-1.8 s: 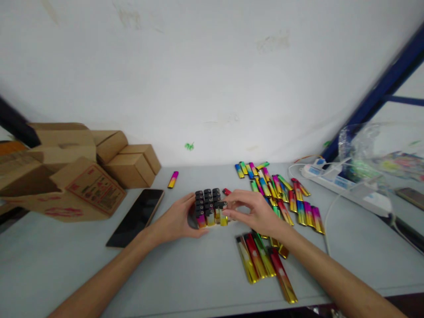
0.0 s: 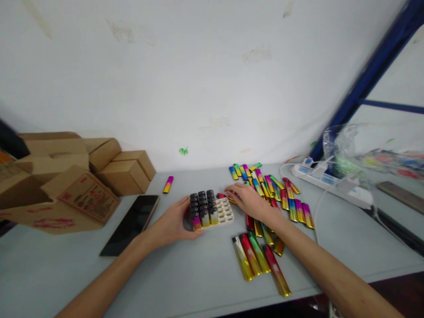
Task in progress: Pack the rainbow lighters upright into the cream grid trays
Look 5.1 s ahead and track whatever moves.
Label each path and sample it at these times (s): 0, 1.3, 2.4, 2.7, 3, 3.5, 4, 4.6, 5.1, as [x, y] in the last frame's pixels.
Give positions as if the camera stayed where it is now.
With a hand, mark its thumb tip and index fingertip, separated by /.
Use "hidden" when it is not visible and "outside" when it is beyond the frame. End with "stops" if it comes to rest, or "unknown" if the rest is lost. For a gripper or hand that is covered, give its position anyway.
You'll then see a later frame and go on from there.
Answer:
red and gold lighter: [225, 197] hidden [245, 186] [229, 190] [223, 201] [219, 203] [219, 199] stops
green and gold lighter: hidden hidden hidden hidden hidden [249, 191] [249, 186] [239, 188] [242, 180]

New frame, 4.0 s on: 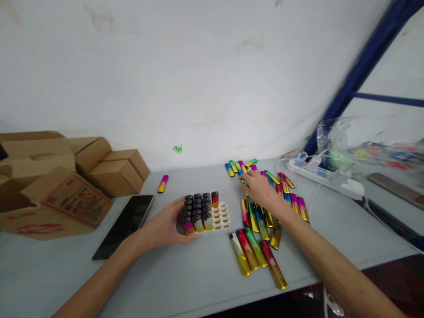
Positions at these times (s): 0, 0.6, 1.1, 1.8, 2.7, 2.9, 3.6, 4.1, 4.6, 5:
green and gold lighter: [245, 182] [234, 184] [237, 176] [236, 172] [217, 199] stops
magenta and gold lighter: hidden hidden hidden hidden hidden hidden [248, 177] [239, 179] [237, 177] [232, 178]
right hand: [241, 182]/[237, 181] [231, 183]/[230, 181] [232, 173]/[239, 186] [232, 175]/[227, 179] [218, 201]/[218, 193] [215, 205]/[218, 197] [247, 181]/[247, 175] [240, 182]/[237, 181] [231, 174]/[238, 188] [227, 182]/[223, 177]

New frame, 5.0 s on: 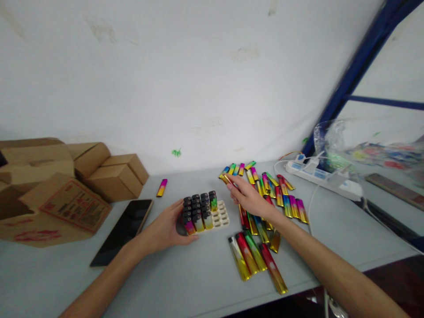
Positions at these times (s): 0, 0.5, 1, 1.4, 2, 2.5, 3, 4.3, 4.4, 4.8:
magenta and gold lighter: [231, 181] [232, 182] [234, 183] [237, 180] [242, 187] [232, 182] [215, 206] [210, 208] stops
blue and gold lighter: [236, 170] [236, 170] [236, 170] [236, 170] [236, 170] [236, 170] [236, 170] [235, 180] [234, 182] [231, 188]
right hand: [226, 185]/[222, 181] [228, 184]/[228, 183] [226, 185]/[228, 184] [228, 180]/[228, 189] [231, 186]/[243, 194] [228, 183]/[225, 188] [216, 207]/[219, 201] [235, 188]/[231, 180] [235, 187]/[231, 180] [231, 191]/[226, 184]

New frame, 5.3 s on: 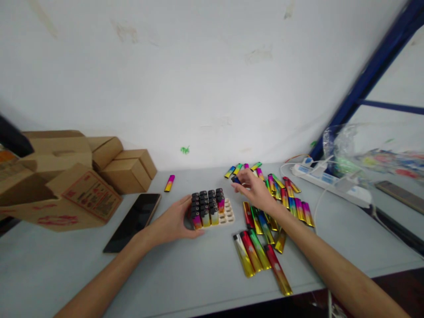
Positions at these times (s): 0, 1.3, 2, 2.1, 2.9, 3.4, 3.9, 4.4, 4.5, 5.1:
blue and gold lighter: [237, 180] [242, 179] [226, 207] [225, 207] [222, 210] stops
green and gold lighter: [237, 169] [237, 169] [237, 169] [237, 169] [237, 169] [235, 174] [237, 189] [240, 178] [242, 178] [248, 186]
right hand: [233, 184]/[236, 179] [235, 181]/[233, 183] [229, 208]/[228, 200] [227, 210]/[227, 202] [229, 198]/[231, 199] [234, 183]/[231, 182] [234, 190]/[235, 183] [234, 178]/[229, 182] [235, 177]/[235, 184] [236, 183]/[250, 193]

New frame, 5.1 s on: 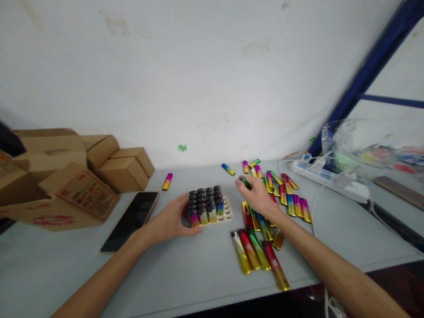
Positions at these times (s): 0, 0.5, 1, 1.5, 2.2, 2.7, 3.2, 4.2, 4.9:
green and gold lighter: [246, 183] [235, 180] [226, 205] [221, 208] stops
blue and gold lighter: [228, 169] [228, 169] [228, 169] [228, 169] [228, 169] [228, 169] [227, 170] [239, 172] [250, 173]
right hand: [234, 180]/[248, 190] [234, 178]/[230, 180] [225, 205]/[226, 198] [222, 212]/[226, 206] [218, 216]/[228, 215] [242, 179]/[245, 181] [231, 181]/[230, 183] [235, 174]/[234, 178] [253, 164]/[239, 178]

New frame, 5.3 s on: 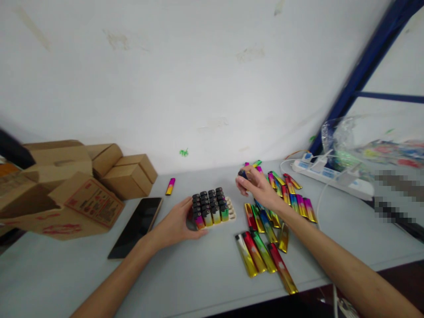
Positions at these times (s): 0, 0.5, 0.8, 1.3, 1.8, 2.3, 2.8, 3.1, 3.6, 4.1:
blue and gold lighter: [244, 176] [246, 180] [248, 182] [240, 177] [229, 192] [227, 196] stops
magenta and gold lighter: [247, 165] [247, 165] [247, 165] [247, 165] [247, 165] [247, 165] [246, 167] [239, 180] [238, 177] [244, 175]
right hand: [238, 179]/[240, 179] [235, 179]/[240, 189] [237, 179]/[248, 189] [236, 179]/[232, 182] [225, 193]/[233, 201] [225, 203]/[230, 205] [244, 181]/[242, 175] [240, 183]/[238, 186] [237, 179]/[234, 174] [236, 175]/[240, 183]

